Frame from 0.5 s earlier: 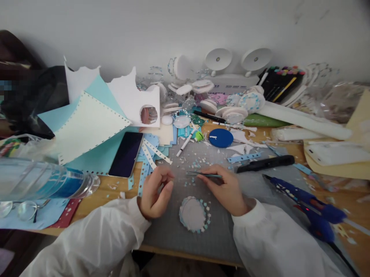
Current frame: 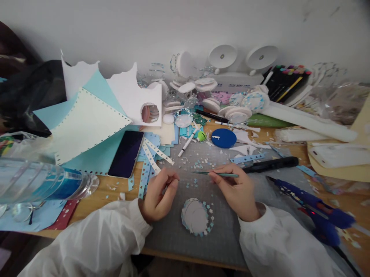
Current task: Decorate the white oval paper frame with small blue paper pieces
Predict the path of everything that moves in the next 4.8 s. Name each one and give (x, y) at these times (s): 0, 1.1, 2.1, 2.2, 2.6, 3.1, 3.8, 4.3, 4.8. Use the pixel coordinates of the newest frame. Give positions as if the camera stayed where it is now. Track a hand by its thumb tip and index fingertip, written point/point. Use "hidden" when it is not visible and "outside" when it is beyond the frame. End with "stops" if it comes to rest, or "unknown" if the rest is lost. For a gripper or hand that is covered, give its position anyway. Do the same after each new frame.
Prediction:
teal tweezers: (217, 174) (222, 175) (218, 179) (218, 179) (218, 179) (218, 178) (219, 177) (221, 198) (190, 219)
left hand: (175, 183)/(179, 182) (191, 184)/(191, 184) (192, 186)/(191, 187) (192, 186)/(191, 188) (193, 187)/(192, 189) (193, 187)/(192, 188) (193, 186)/(192, 187) (190, 182)/(194, 191) (186, 185)/(185, 196)
right hand: (211, 173)/(215, 175) (220, 173)/(225, 176) (219, 175)/(223, 178) (219, 175)/(222, 178) (218, 175)/(223, 177) (218, 174)/(223, 177) (220, 173)/(226, 176) (208, 193)/(208, 198) (195, 216)/(185, 212)

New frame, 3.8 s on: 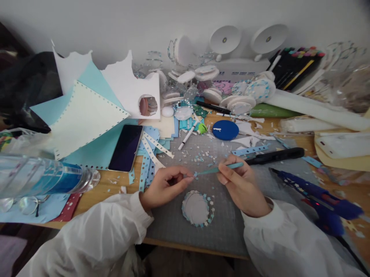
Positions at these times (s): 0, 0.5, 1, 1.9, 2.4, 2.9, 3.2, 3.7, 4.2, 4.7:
teal tweezers: (220, 169) (221, 190) (190, 211) (204, 170) (203, 173) (204, 173) (204, 175) (217, 163) (218, 166) (217, 168)
left hand: (192, 179)/(192, 180) (189, 174)/(193, 184) (186, 177)/(184, 189) (164, 158)/(158, 185) (166, 159)/(159, 183) (167, 161)/(162, 183) (167, 160)/(161, 183) (183, 167)/(187, 170) (191, 172)/(188, 175) (191, 176)/(189, 178)
right hand: (220, 165)/(226, 168) (208, 185)/(207, 190) (195, 209)/(184, 205) (199, 172)/(197, 170) (198, 174)/(197, 174) (199, 176)/(198, 174) (199, 175)/(197, 175) (215, 161)/(217, 162) (213, 166)/(215, 166) (213, 167)/(214, 167)

